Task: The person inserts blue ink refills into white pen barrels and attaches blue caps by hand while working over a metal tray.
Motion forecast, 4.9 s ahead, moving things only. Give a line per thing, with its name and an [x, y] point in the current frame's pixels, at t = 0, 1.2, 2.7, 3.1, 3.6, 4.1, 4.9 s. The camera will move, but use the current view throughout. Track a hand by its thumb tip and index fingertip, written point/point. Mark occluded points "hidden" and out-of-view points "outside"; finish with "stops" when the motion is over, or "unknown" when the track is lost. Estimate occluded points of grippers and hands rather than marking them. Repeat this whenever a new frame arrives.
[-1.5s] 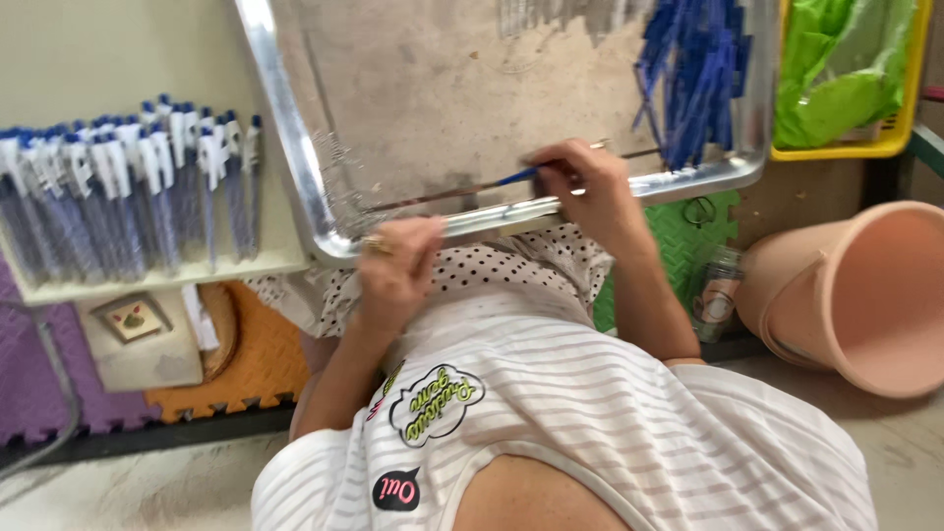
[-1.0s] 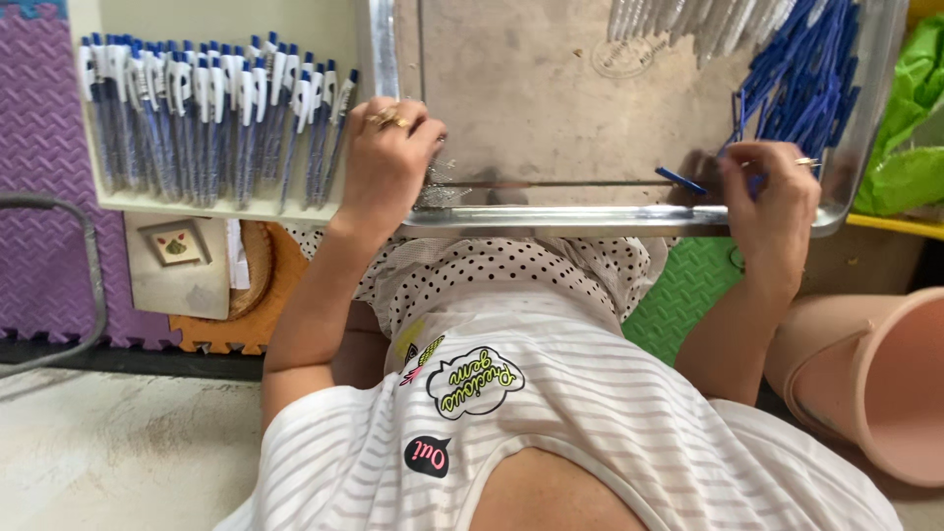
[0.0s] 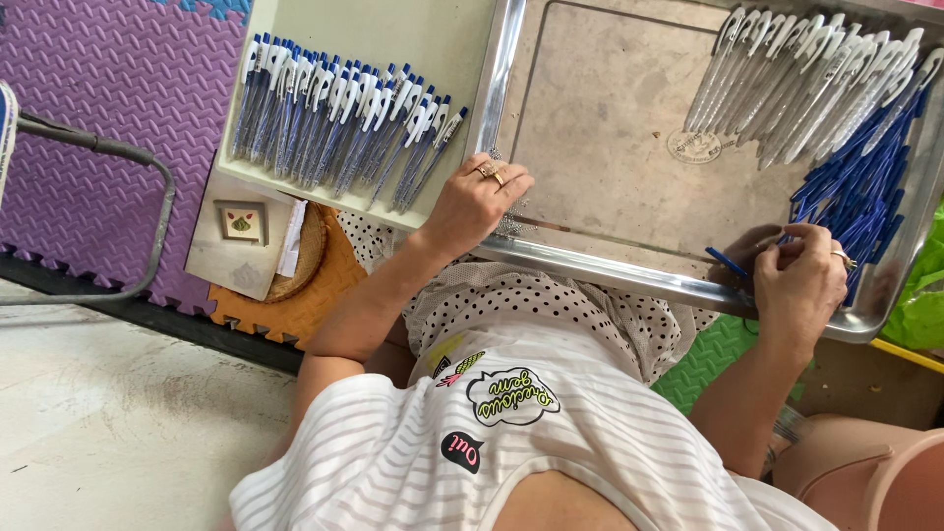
blue ink refill: hidden hidden [717, 294] [690, 264] [664, 260] [738, 260] [728, 247]
small metal spring: hidden hidden [605, 267] [609, 260] hidden hidden [677, 253]
left hand: [515, 181]/[532, 175] [542, 225]/[545, 212] [613, 273]/[619, 250] [606, 268]/[613, 262] [620, 265]/[629, 263] [683, 116]/[718, 81] [606, 204]/[647, 133]
right hand: [781, 252]/[790, 233] [813, 243]/[801, 222] [686, 290]/[701, 282] [659, 269]/[666, 261] [659, 269]/[648, 257] [753, 264]/[751, 252] [754, 254]/[745, 236]

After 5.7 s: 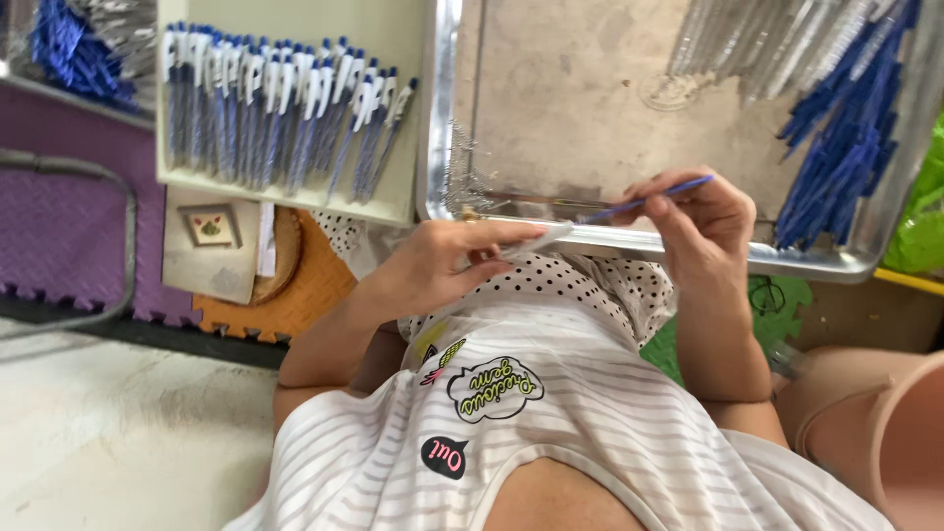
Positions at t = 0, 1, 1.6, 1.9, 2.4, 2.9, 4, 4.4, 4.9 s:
blue pen cap: hidden [711, 204] [722, 214] [674, 229] [627, 239] [570, 265] [652, 208] [639, 206] [642, 216]
white and clear pen barrel: [521, 249] [516, 212] [548, 241] [559, 259] [555, 240] [550, 214] [572, 256] [577, 253] [585, 257]
left hand: [512, 266]/[543, 225] [516, 243]/[517, 188] [547, 267]/[554, 215] [548, 282]/[560, 241] [554, 271]/[559, 213] [546, 250]/[544, 195] [559, 282]/[571, 239] [564, 282]/[582, 237] [563, 295]/[582, 249]
right hand: [651, 200]/[647, 189] [721, 204]/[714, 191] [749, 209]/[756, 177] [708, 216]/[700, 188] [674, 234]/[666, 213] [586, 271]/[578, 263] [662, 214]/[653, 192] [626, 210]/[628, 197] [628, 229]/[628, 216]

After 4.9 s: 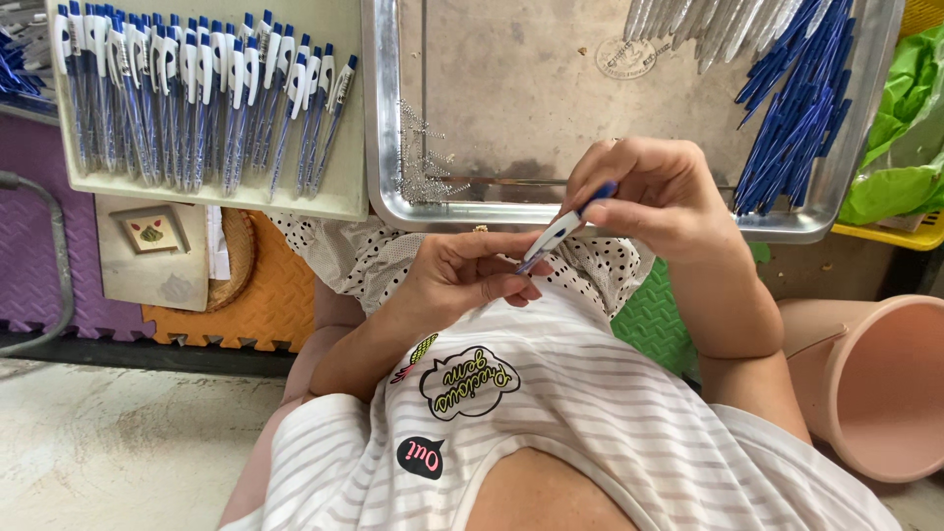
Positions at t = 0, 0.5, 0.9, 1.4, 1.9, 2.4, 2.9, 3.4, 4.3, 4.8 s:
blue pen cap: [597, 199] [594, 187] [578, 201] [580, 184] [573, 183] [571, 177] hidden hidden hidden hidden
white and clear pen barrel: [543, 245] [545, 238] [535, 249] [548, 217] [535, 220] [539, 210] [378, 145] [245, 92] hidden hidden
left hand: [523, 286]/[540, 237] [528, 276]/[541, 227] [526, 284]/[541, 229] [526, 250]/[526, 206] [525, 252]/[523, 208] [523, 239]/[523, 202] [379, 156]/[349, 113] [283, 97]/[260, 62] [610, 59]/[607, 26] [523, 178]/[534, 159]
right hand: [584, 214]/[583, 200] [617, 196]/[590, 161] [589, 231]/[570, 175] [510, 242]/[574, 150] [625, 227]/[563, 149] [515, 229]/[576, 134] [612, 207]/[687, 106] [784, 177]/[857, 138] [871, 137]/[875, 120] [757, 67]/[777, 82]

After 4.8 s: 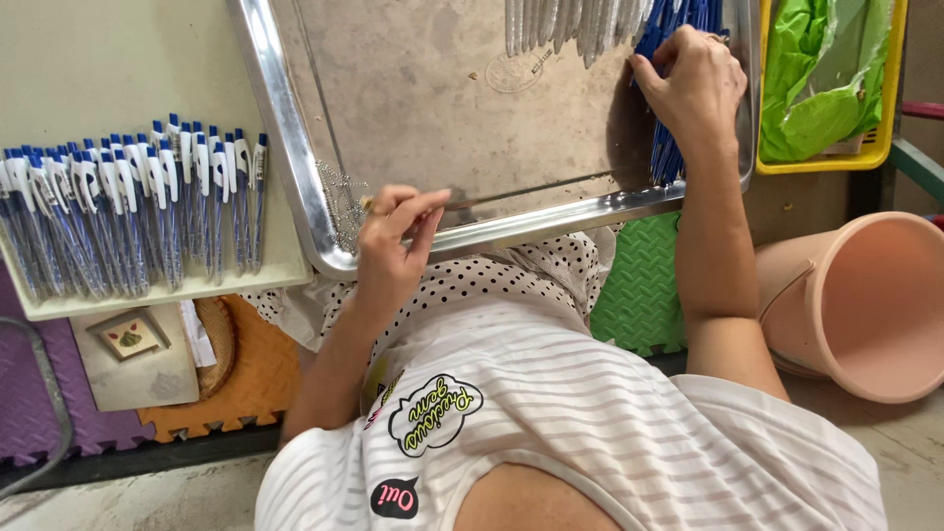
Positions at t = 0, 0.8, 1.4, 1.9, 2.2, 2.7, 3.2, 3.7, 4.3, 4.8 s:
blue ink refill: hidden hidden [655, 103] [540, 213] [501, 233] [489, 226] [670, 170] [648, 184] [561, 184] [552, 192]
small metal spring: hidden hidden hidden [448, 253] [439, 259] hidden hidden hidden [506, 220] [492, 226]
left hand: [439, 214]/[443, 196] [426, 216]/[428, 202] [439, 226]/[437, 214] [463, 260]/[448, 242] [462, 256]/[452, 244] [469, 255]/[462, 237] [459, 16]/[470, 9] outside [447, 283]/[454, 229] [443, 281]/[458, 238]
right hand: [636, 56]/[658, 65] [665, 61]/[677, 69] [635, 124]/[638, 69] [506, 231]/[508, 220] [477, 253]/[471, 241] [523, 207]/[506, 203] [685, 159]/[677, 151] [672, 168]/[661, 154] [596, 168]/[580, 159] [571, 182]/[568, 173]

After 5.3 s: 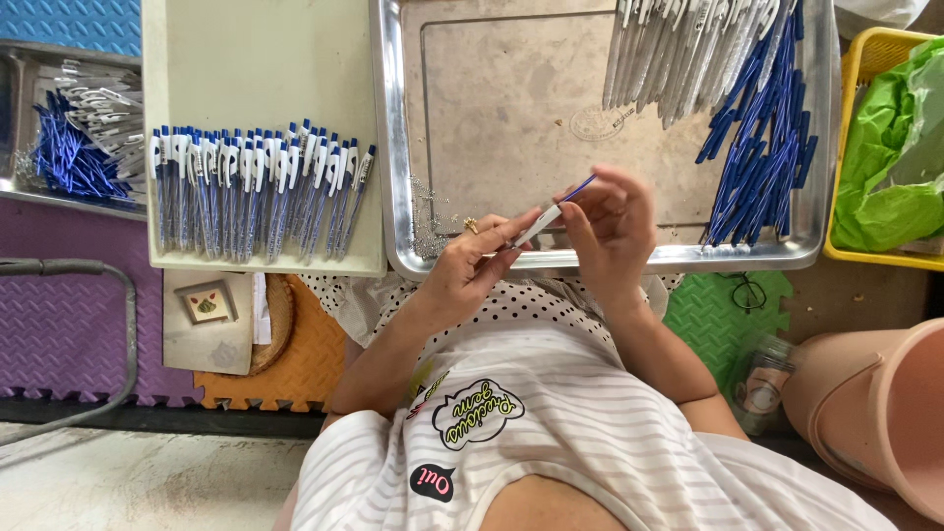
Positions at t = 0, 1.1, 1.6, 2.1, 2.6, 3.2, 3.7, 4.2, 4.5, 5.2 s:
white and clear pen barrel: [529, 232] [481, 253] [482, 252] [481, 252] [527, 250] [501, 255] [523, 255] [536, 272] [542, 276] [543, 276]
blue pen cap: hidden hidden hidden hidden [597, 244] [568, 259] [614, 222] [591, 224] [580, 228] [580, 233]
left hand: [519, 255]/[535, 214] [480, 271]/[487, 234] [481, 268]/[488, 234] [479, 270]/[486, 235] [555, 276]/[552, 254] [540, 264]/[543, 256] [537, 274]/[554, 246] [538, 288]/[559, 261] [538, 294]/[569, 277] [539, 293]/[573, 287]
right hand: [562, 207]/[595, 169] [821, 192]/[816, 187] [776, 217]/[791, 210] [800, 210]/[803, 208] [581, 260]/[583, 249] [597, 262]/[578, 242] [653, 213]/[637, 198] [609, 213]/[599, 202] [586, 219]/[577, 213] [581, 230]/[570, 227]

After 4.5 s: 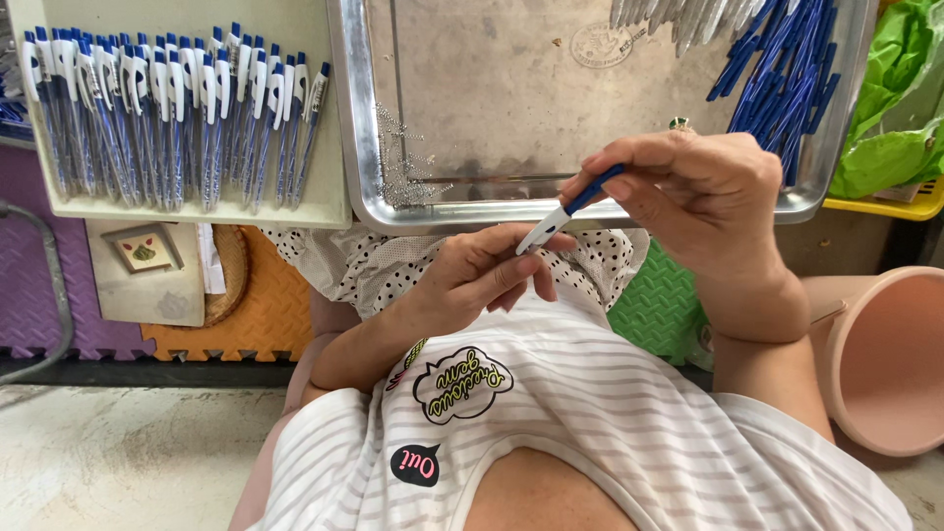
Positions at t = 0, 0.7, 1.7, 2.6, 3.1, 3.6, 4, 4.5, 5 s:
white and clear pen barrel: [535, 239] [537, 240] [541, 234] [531, 204] [523, 200] [516, 183] [352, 143] [179, 100] [254, 112]
blue pen cap: [593, 189] [590, 194] [575, 193] [569, 163] [558, 152] [547, 141] hidden hidden hidden
left hand: [531, 262]/[567, 241] [533, 261]/[571, 253] [544, 269]/[583, 246] [534, 226]/[551, 194] [533, 219]/[544, 195] [526, 206]/[541, 184] [291, 111]/[307, 80] [213, 107]/[185, 67] [187, 125]/[189, 109]
right hand: [602, 178]/[590, 170] [593, 191]/[577, 185] [622, 232]/[582, 166] [528, 230]/[539, 123] [556, 155]/[455, 187] [479, 206]/[452, 149] [617, 167]/[613, 83] [831, 161]/[854, 123] [823, 146]/[855, 117]

